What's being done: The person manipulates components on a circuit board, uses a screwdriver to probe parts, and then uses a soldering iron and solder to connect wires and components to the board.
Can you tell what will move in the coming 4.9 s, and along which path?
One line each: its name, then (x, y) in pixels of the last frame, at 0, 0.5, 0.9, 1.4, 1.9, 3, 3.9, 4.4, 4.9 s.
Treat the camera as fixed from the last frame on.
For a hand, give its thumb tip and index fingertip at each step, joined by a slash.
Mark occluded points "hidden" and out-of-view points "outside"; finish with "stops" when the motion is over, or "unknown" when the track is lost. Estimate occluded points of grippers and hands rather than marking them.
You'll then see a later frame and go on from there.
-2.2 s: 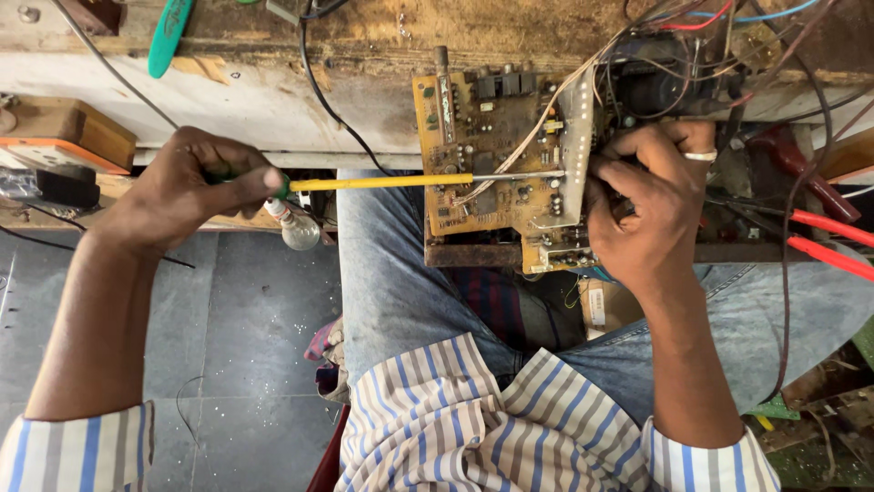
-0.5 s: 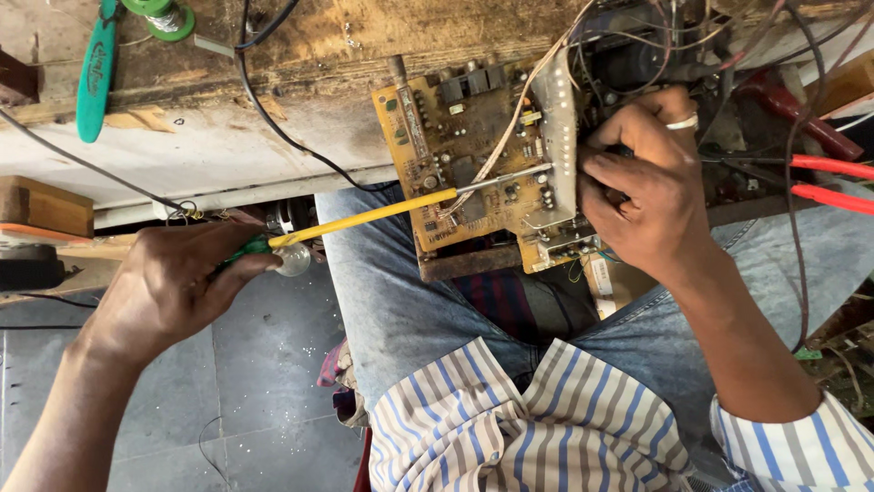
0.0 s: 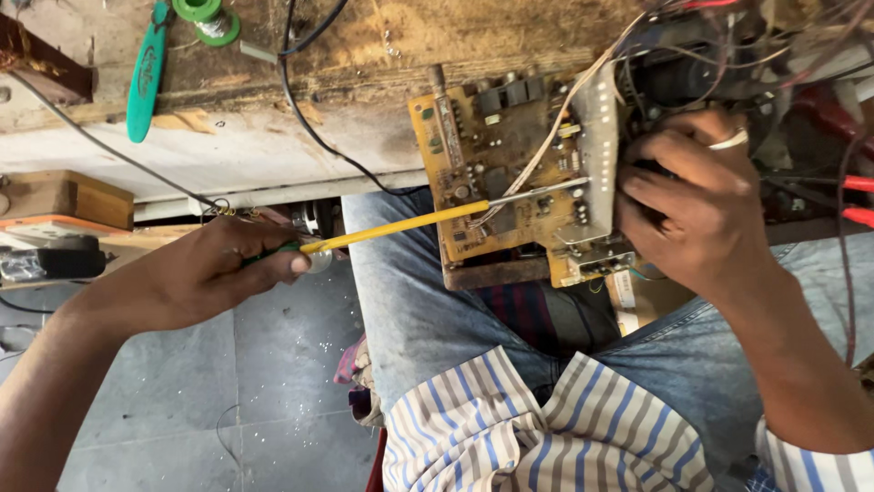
circuit board, green underside and brown component side: (580, 161) (579, 159) (580, 157) (577, 160) (566, 173) (612, 165) (637, 166) (587, 168) (661, 198)
long yellow screwdriver with green handle: (403, 225) (410, 219) (416, 215) (411, 212) (274, 216) outside (801, 194) stops
left hand: (300, 271)/(299, 260) (314, 261)/(292, 240) (317, 257)/(295, 219) (313, 244)/(281, 223) (189, 299)/(166, 281) (598, 195)/(594, 175) (657, 222)/(640, 180) (692, 301)/(714, 214) (700, 318)/(774, 257)
right hand: (620, 185)/(617, 176) (617, 189)/(621, 182) (614, 185)/(617, 175) (616, 194)/(619, 183) (605, 207)/(609, 191) outside (844, 260)/(807, 200) (735, 210)/(735, 162) (796, 310)/(766, 240)

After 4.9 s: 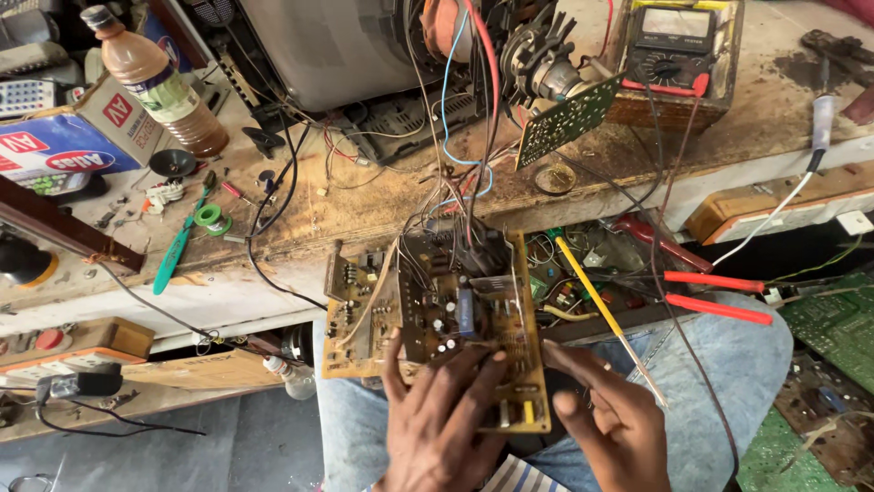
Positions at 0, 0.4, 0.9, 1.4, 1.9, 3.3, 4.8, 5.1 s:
circuit board, green underside and brown component side: (437, 321) (425, 358) (421, 371) (413, 313) (465, 270) (469, 270) (446, 269) (446, 269)
left hand: (499, 412)/(498, 356) (460, 472)/(460, 392) outside/(355, 357) (253, 341)/(329, 292) (345, 307)/(383, 277) (362, 333)/(335, 299) outside (468, 453)/(467, 448)
right hand: (560, 399)/(554, 346) (542, 485)/(539, 401) (468, 483)/(465, 438) (529, 377)/(556, 330) (549, 309)/(600, 255) (650, 351)/(668, 325) (712, 458)/(716, 446) (715, 440)/(717, 421)

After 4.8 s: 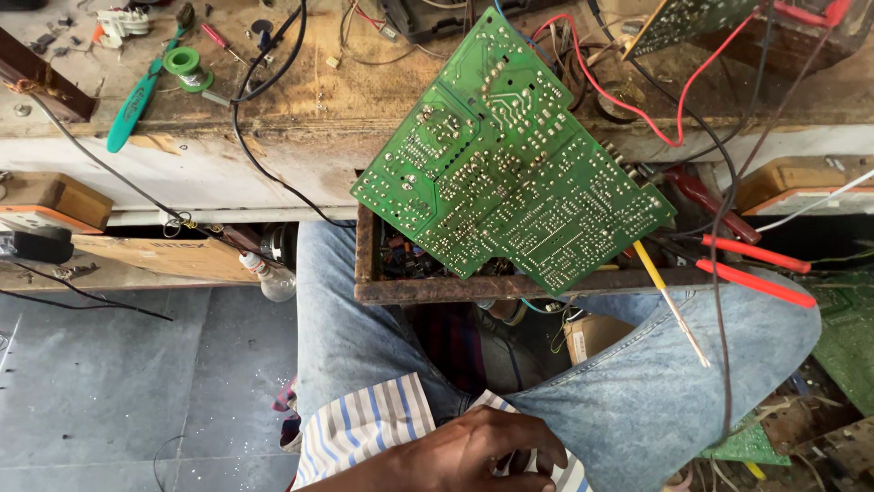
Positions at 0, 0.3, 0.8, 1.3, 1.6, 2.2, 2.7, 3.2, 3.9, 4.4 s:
circuit board, green underside and brown component side: (505, 171) (505, 171) (499, 164) (486, 157) stops
red multimeter probe: hidden hidden (626, 286) (550, 257) (543, 256) (545, 252) stops
left hand: (545, 490)/(555, 469) (489, 373)/(489, 368) (380, 218)/(384, 234) (379, 212)/(391, 230) (383, 211)/(395, 230) stops
right hand: (696, 407)/(700, 397) (717, 393)/(722, 377) (600, 279)/(606, 245) (522, 226)/(514, 212) (517, 226)/(509, 212) (519, 225)/(515, 210) stops

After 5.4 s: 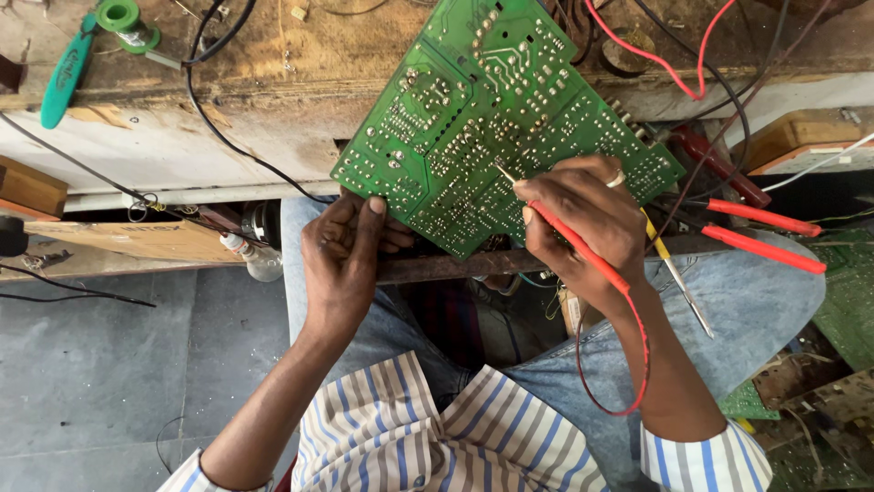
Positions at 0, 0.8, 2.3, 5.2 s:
circuit board, green underside and brown component side: (494, 134) (497, 132) (511, 129) (511, 129)
red multimeter probe: (567, 235) (565, 236) (603, 251) hidden
left hand: (379, 199)/(397, 214) (379, 199)/(397, 213) (591, 473)/(572, 448) outside
right hand: (526, 204)/(520, 185) (523, 201)/(522, 182) (559, 214)/(560, 193) outside

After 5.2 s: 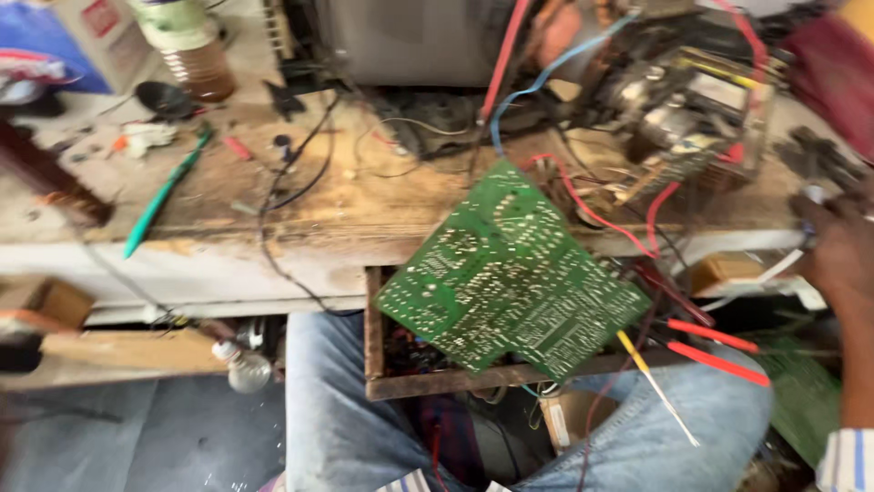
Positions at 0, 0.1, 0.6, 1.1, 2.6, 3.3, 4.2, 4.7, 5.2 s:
circuit board, green underside and brown component side: (505, 280) (505, 280) (505, 280) (505, 280) (505, 280) (497, 273) (490, 270) stops
green spool of solder wire: hidden (45, 328) (281, 339) (339, 352) (332, 349) (438, 321) (454, 306) (454, 305) (440, 307)
soldering iron with pale lilac handle: (814, 202) (831, 206) (827, 280) (704, 251) (382, 255) (634, 353) (609, 351) stops
left hand: (56, 309)/(46, 312) (100, 319)/(94, 323) (297, 340)/(303, 325) (369, 355)/(358, 329) (345, 337)/(340, 328) (435, 326)/(440, 298) (451, 320)/(454, 282) (446, 319)/(453, 284) (438, 315)/(446, 290)
right hand: (788, 267)/(802, 207) (784, 269)/(814, 213) (849, 292)/(841, 281) (713, 250)/(709, 243) (373, 259)/(378, 235) (669, 372)/(647, 350) (634, 365)/(623, 345) (631, 366)/(621, 345) (641, 367)/(627, 349)

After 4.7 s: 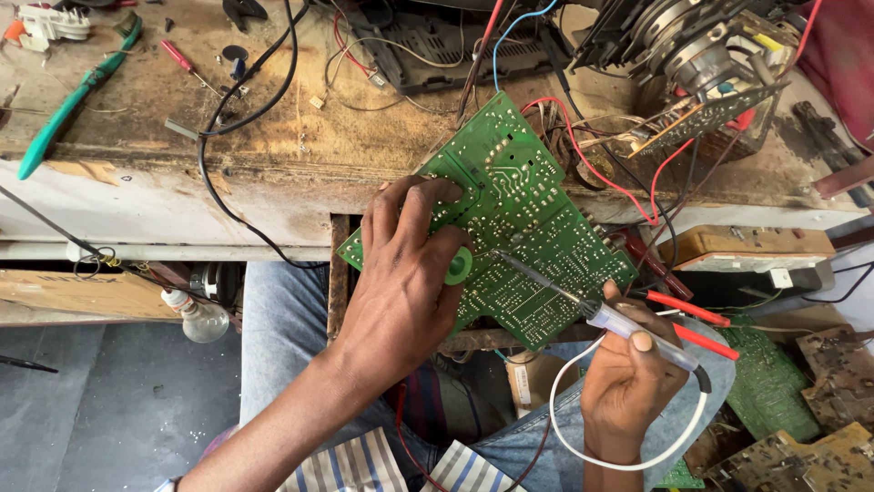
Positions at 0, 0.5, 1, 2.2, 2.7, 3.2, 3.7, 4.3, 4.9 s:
circuit board, green underside and brown component side: (498, 227) (502, 227) (490, 230) (459, 234) (459, 234) (490, 227) (504, 229) stops
green spool of solder wire: (456, 265) (442, 266) (375, 273) (321, 313) (327, 313) (450, 285) stops
soldering iron with pale lilac handle: (615, 320) (621, 321) (616, 320) (395, 199) (439, 195) (620, 329) (609, 324) stops
left hand: (450, 281)/(461, 242) (442, 277)/(453, 249) (390, 275)/(393, 255) (351, 294)/(345, 292) (360, 292)/(352, 287) (452, 293)/(460, 260) stops
right hand: (641, 336)/(631, 314) (651, 338)/(637, 318) (653, 340)/(638, 323) (389, 201)/(394, 178) (450, 207)/(452, 183) (655, 346)/(636, 327) (639, 342)/(629, 323) stops

